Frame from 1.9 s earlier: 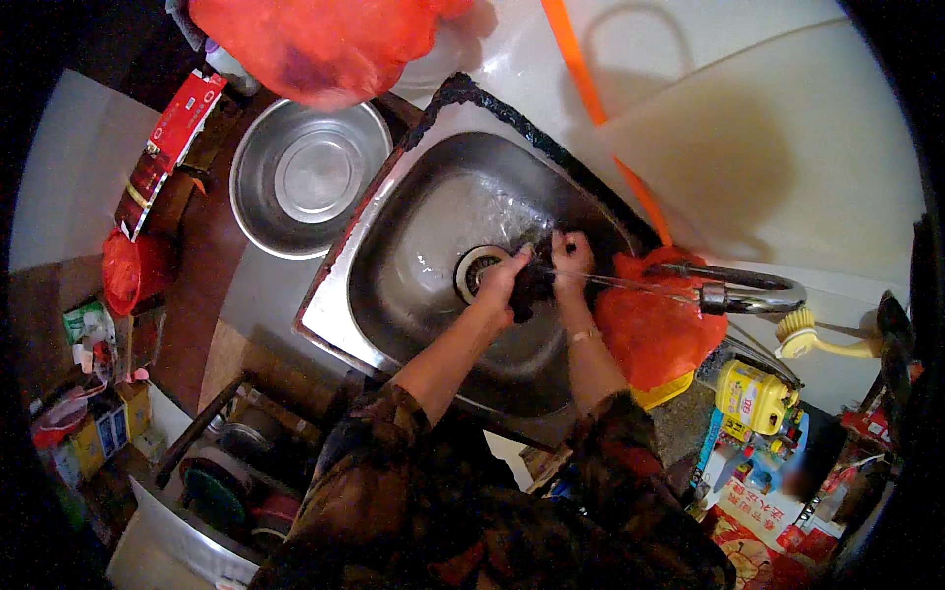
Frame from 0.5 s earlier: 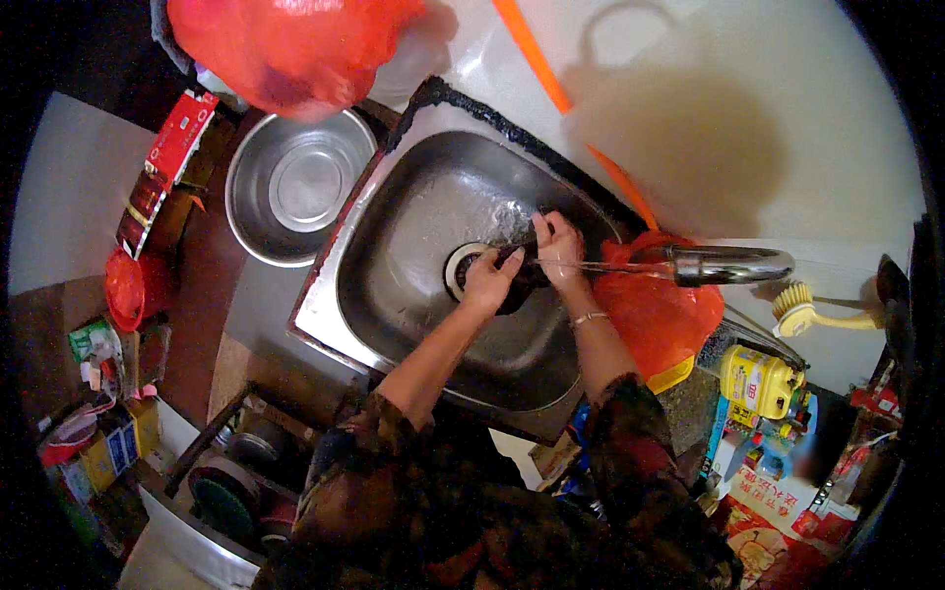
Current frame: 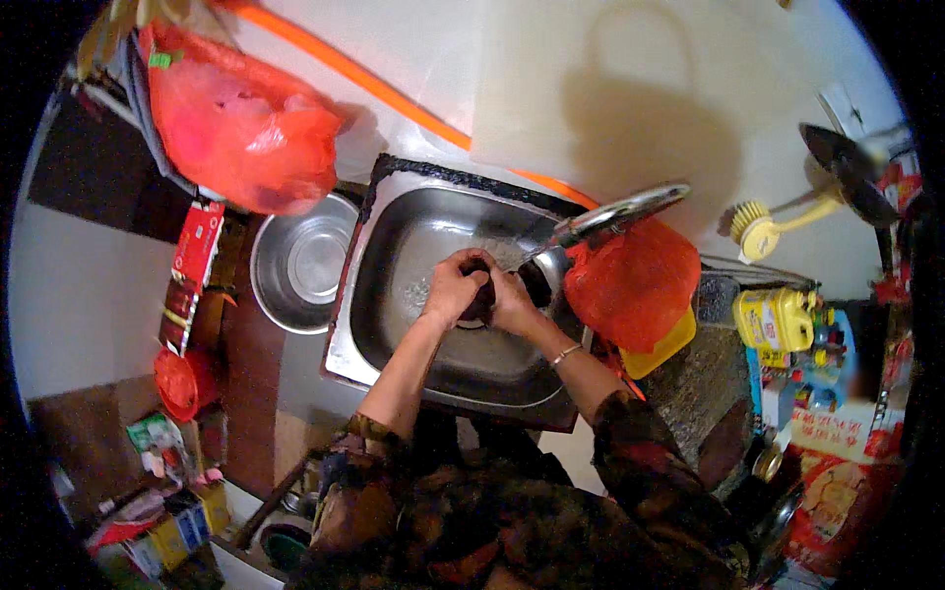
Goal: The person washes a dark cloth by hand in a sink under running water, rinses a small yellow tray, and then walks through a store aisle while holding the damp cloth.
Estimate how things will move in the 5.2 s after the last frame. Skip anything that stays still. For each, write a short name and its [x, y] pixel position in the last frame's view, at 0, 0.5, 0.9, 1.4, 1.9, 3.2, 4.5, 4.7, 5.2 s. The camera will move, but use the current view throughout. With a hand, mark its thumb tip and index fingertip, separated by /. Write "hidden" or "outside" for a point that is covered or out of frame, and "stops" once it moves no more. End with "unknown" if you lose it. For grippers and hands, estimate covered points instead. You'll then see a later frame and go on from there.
dark brown cloth: [478, 292] [491, 282] [498, 302] [471, 264] [465, 290] [481, 290] [489, 297] [470, 293] [472, 288]
left hand: [480, 279]/[471, 251] [472, 319]/[461, 291] [440, 261]/[450, 256] [440, 247]/[458, 223] [413, 320]/[408, 301] [498, 288]/[486, 285] [492, 274]/[503, 282] [501, 280]/[498, 283] [492, 295]/[483, 287]
right hand: [488, 303]/[494, 255] [515, 257]/[516, 239] [497, 288]/[513, 250] [448, 319]/[460, 270] [500, 255]/[500, 249] [494, 256]/[484, 248] [494, 252]/[477, 248] [472, 246]/[470, 244] [478, 254]/[481, 256]

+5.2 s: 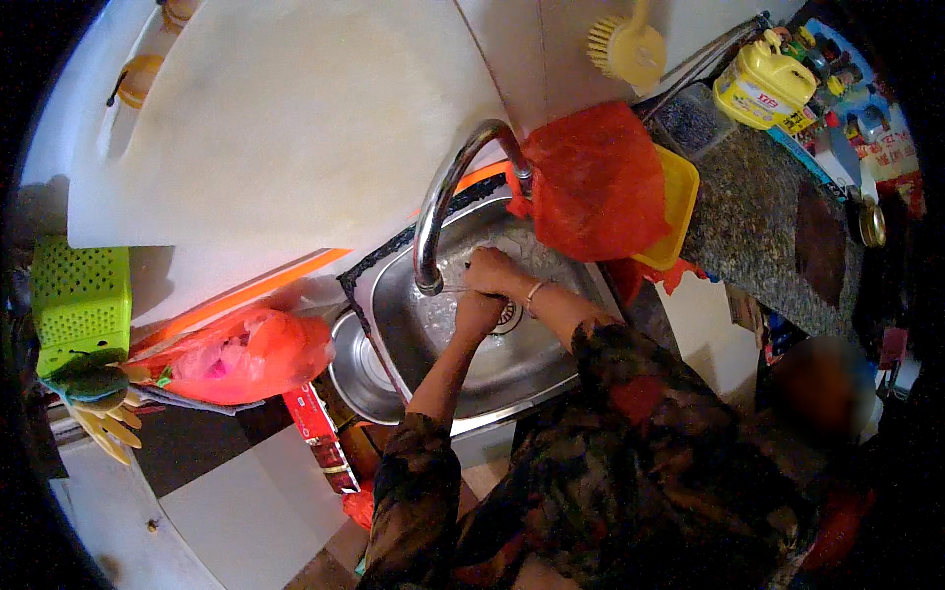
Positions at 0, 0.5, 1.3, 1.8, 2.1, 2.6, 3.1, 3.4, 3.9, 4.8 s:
dark brown cloth: [474, 312] [475, 306] [499, 291] [476, 304] [497, 316] [496, 331] [473, 322] [449, 325] [507, 334] [485, 310]
left hand: [505, 293]/[496, 290] [456, 292]/[479, 282] [495, 296]/[484, 290] [445, 308]/[450, 303] [478, 331]/[493, 326] [480, 329]/[494, 319] [447, 323]/[446, 316] [502, 349]/[484, 337] [564, 359]/[563, 345] [582, 326]/[583, 318]
right hand: [468, 272]/[476, 267] [456, 279]/[462, 269] [546, 139]/[548, 155] [517, 292]/[501, 313] [496, 253]/[473, 257] [468, 303]/[483, 299] [466, 276]/[474, 295] [452, 291]/[461, 324] [453, 354]/[483, 345] [472, 333]/[495, 327]

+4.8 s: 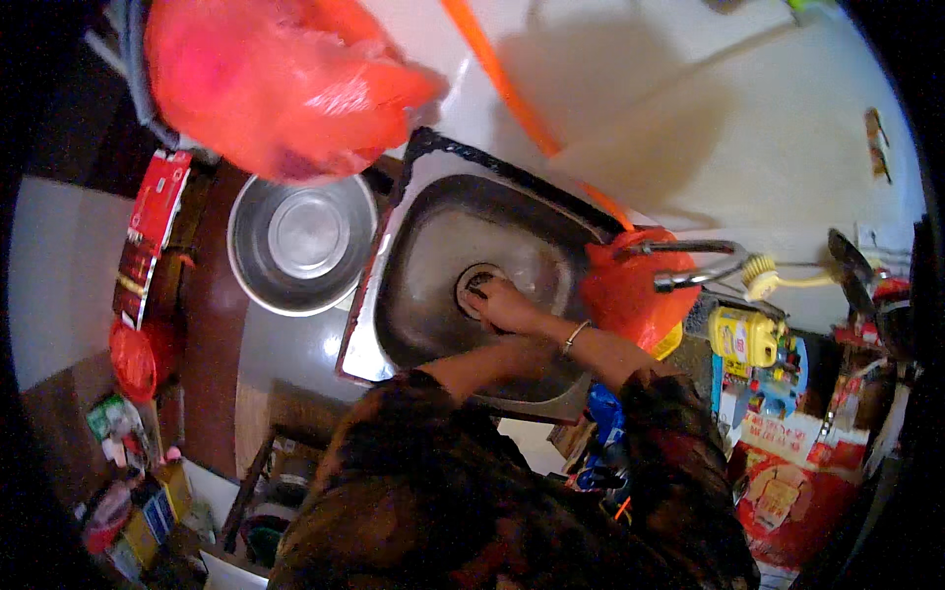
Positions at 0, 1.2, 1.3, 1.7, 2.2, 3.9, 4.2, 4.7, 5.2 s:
dark brown cloth: [480, 286] [452, 324] [451, 330] [461, 327] [491, 285] [388, 395] [468, 449] [316, 492] [162, 530]
left hand: [543, 366]/[541, 360] [470, 343]/[463, 327] [471, 345]/[462, 329] [475, 353]/[467, 336] [503, 322]/[494, 277] [481, 523]/[536, 498] [415, 470]/[486, 469] [285, 460]/[309, 438] [155, 506]/[173, 523]
right hand: [462, 296]/[480, 309] [561, 257]/[577, 238] [550, 246]/[567, 225] [546, 300]/[553, 265] [588, 343]/[571, 304] [468, 403]/[434, 395] [495, 438]/[452, 443] [324, 536]/[282, 505] [158, 546]/[179, 558]

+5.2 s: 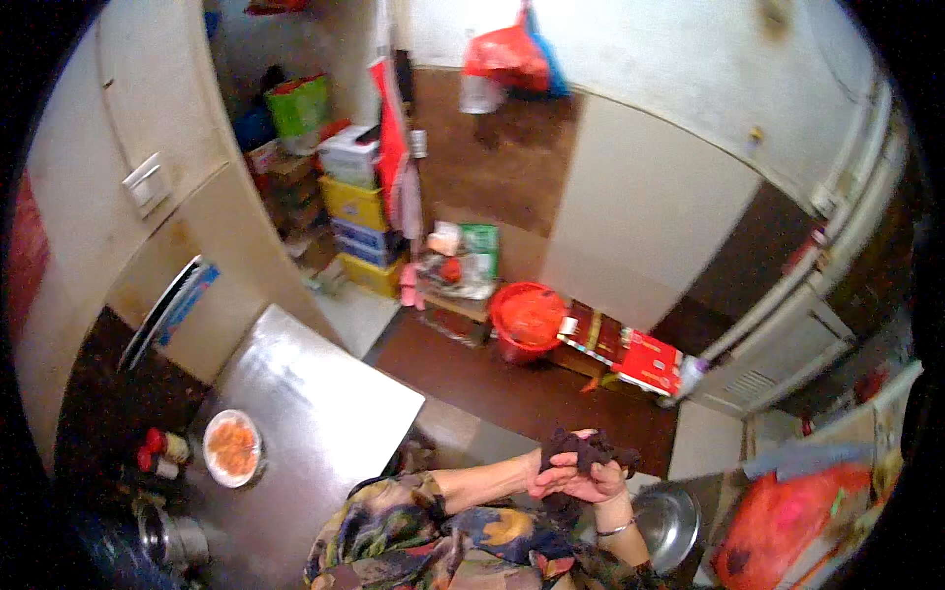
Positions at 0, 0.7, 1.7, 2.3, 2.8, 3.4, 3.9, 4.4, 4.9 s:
dark brown cloth: [579, 454] [477, 283] [322, 212] [246, 202] [238, 231] [193, 263] [157, 223] [163, 206] [156, 197]
left hand: [579, 441]/[564, 458] [460, 274]/[473, 270] [328, 197]/[320, 203] [168, 216]/[147, 245] [181, 259]/[177, 282] [173, 267]/[175, 282] [161, 257]/[164, 271] [159, 212]/[164, 220] [142, 202]/[149, 202]
right hand: [602, 469]/[550, 462] [477, 298]/[470, 269] [325, 207]/[321, 209] [244, 199]/[240, 207] [233, 230]/[232, 237] [186, 262]/[189, 269] [154, 216]/[153, 225] [163, 194]/[158, 203] [158, 191]/[161, 200]

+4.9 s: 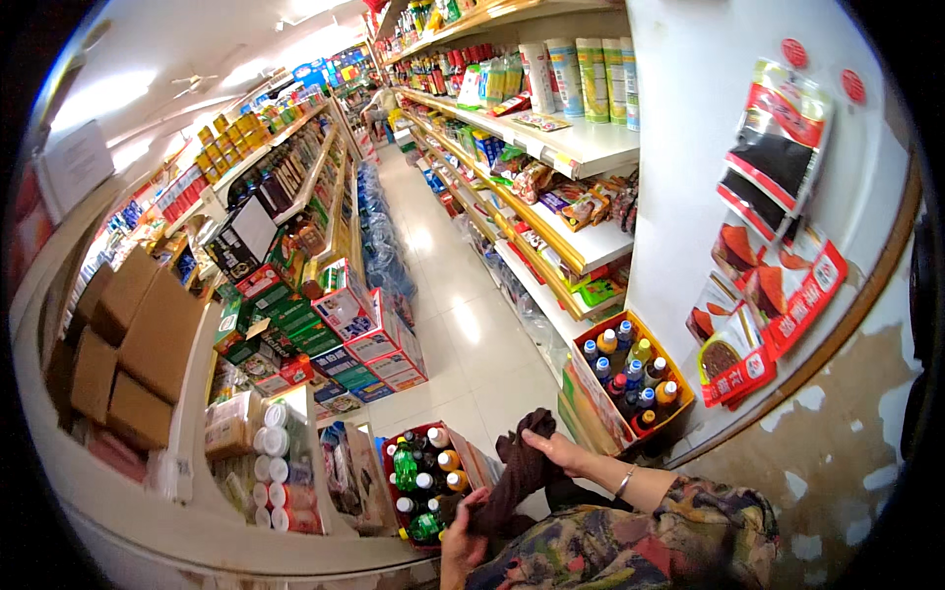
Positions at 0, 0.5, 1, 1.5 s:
dark brown cloth: [514, 472] [449, 348] [456, 303] [410, 252]
left hand: [457, 503]/[483, 491] [391, 385]/[401, 374] [423, 342]/[425, 343] [404, 269]/[411, 251]
right hand: [522, 435]/[520, 445] [467, 324]/[462, 338] [460, 272]/[471, 278] [400, 251]/[406, 255]

